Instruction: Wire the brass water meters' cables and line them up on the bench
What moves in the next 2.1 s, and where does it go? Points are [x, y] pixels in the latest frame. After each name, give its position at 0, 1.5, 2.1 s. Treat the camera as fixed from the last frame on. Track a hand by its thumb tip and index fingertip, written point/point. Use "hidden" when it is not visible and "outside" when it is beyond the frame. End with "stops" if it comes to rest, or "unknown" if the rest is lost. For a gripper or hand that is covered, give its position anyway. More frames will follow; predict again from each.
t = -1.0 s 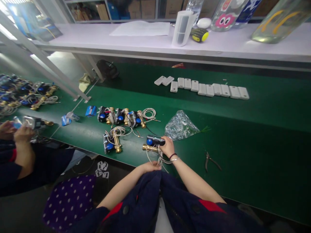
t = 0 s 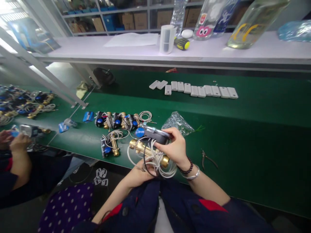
brass water meter with blue cap: [150, 144] [121, 156] [126, 146]
left hand: [155, 176]/[158, 163] [121, 154]/[116, 153] [125, 146]/[117, 145]
right hand: [154, 141]/[161, 134] [148, 158]/[145, 159] [146, 138]/[144, 137]

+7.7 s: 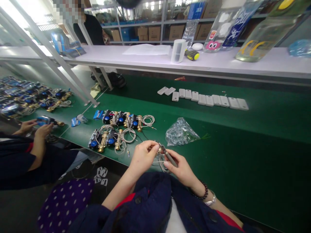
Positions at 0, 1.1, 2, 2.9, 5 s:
brass water meter with blue cap: [161, 155] [151, 152] [154, 154] [127, 146] [126, 142]
small cutting pliers: [168, 156] [203, 172] stops
left hand: [157, 146]/[159, 148] [145, 147]/[147, 149] [146, 151]/[147, 152] [121, 150]/[121, 149] [173, 155]/[174, 152]
right hand: [163, 162]/[161, 152] [191, 165]/[194, 158] [166, 166]/[166, 164] [155, 161]/[154, 160] outside

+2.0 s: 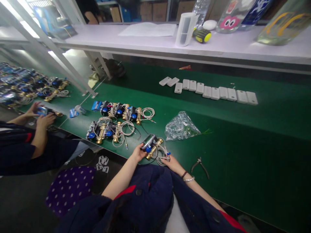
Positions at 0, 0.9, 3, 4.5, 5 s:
brass water meter with blue cap: [152, 146] [124, 138] stops
brass water meter with blue cap: hidden hidden outside [169, 152] [171, 151]
left hand: [144, 144]/[145, 145] [119, 143]/[118, 141] [170, 149]/[172, 146] [164, 141]/[163, 141] [190, 171]/[195, 169]
right hand: [163, 159]/[163, 157] [153, 154]/[152, 153] outside [167, 158]/[164, 158] [199, 165]/[193, 164]

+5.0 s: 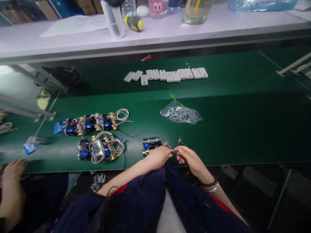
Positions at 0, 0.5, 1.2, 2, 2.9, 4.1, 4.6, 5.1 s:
brass water meter with blue cap: [152, 146] [152, 152] [153, 155] [156, 155] [154, 150] hidden hidden hidden
small cutting pliers: [181, 142] [176, 143] [162, 148] [165, 151] [193, 149] [195, 145] stops
left hand: [171, 157]/[175, 154] [147, 135]/[153, 137] [146, 141]/[150, 145] [153, 144]/[156, 151] [125, 163]/[128, 164] unknown
right hand: [178, 148]/[174, 148] [175, 149]/[177, 141] [160, 155]/[151, 142] [163, 158]/[155, 145] [185, 146]/[190, 142] [202, 162]/[202, 159] unknown

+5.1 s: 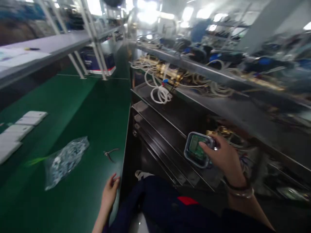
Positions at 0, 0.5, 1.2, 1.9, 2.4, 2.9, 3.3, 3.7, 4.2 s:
brass water meter with blue cap: [201, 149] [98, 225] [90, 223] [89, 213] [82, 219] outside outside outside outside
small cutting pliers: [110, 154] [110, 154] [110, 154] [111, 161] [113, 159] [78, 199] [77, 227] [78, 227] [79, 218]
left hand: [119, 179]/[116, 175] outside/[86, 229] outside [109, 194]/[110, 190] outside outside outside outside outside
right hand: [201, 144]/[205, 138] [110, 223]/[105, 195] [97, 214]/[83, 210] [117, 169]/[109, 165] [115, 162]/[114, 162] [91, 200]/[71, 211] [88, 226]/outside [92, 226]/outside [85, 228]/outside

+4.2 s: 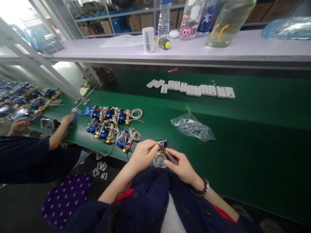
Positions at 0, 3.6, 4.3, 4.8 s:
brass water meter with blue cap: [161, 148] [141, 114] stops
brass water meter with blue cap: hidden outside [159, 144] [160, 143]
small cutting pliers: [169, 155] [194, 155] [192, 157] [190, 159]
left hand: [157, 145]/[159, 151] [159, 155]/[164, 153] [151, 151]/[153, 145] [164, 136]/[166, 136]
right hand: [163, 162]/[158, 152] outside [176, 140]/[172, 138] [188, 167]/[191, 156]

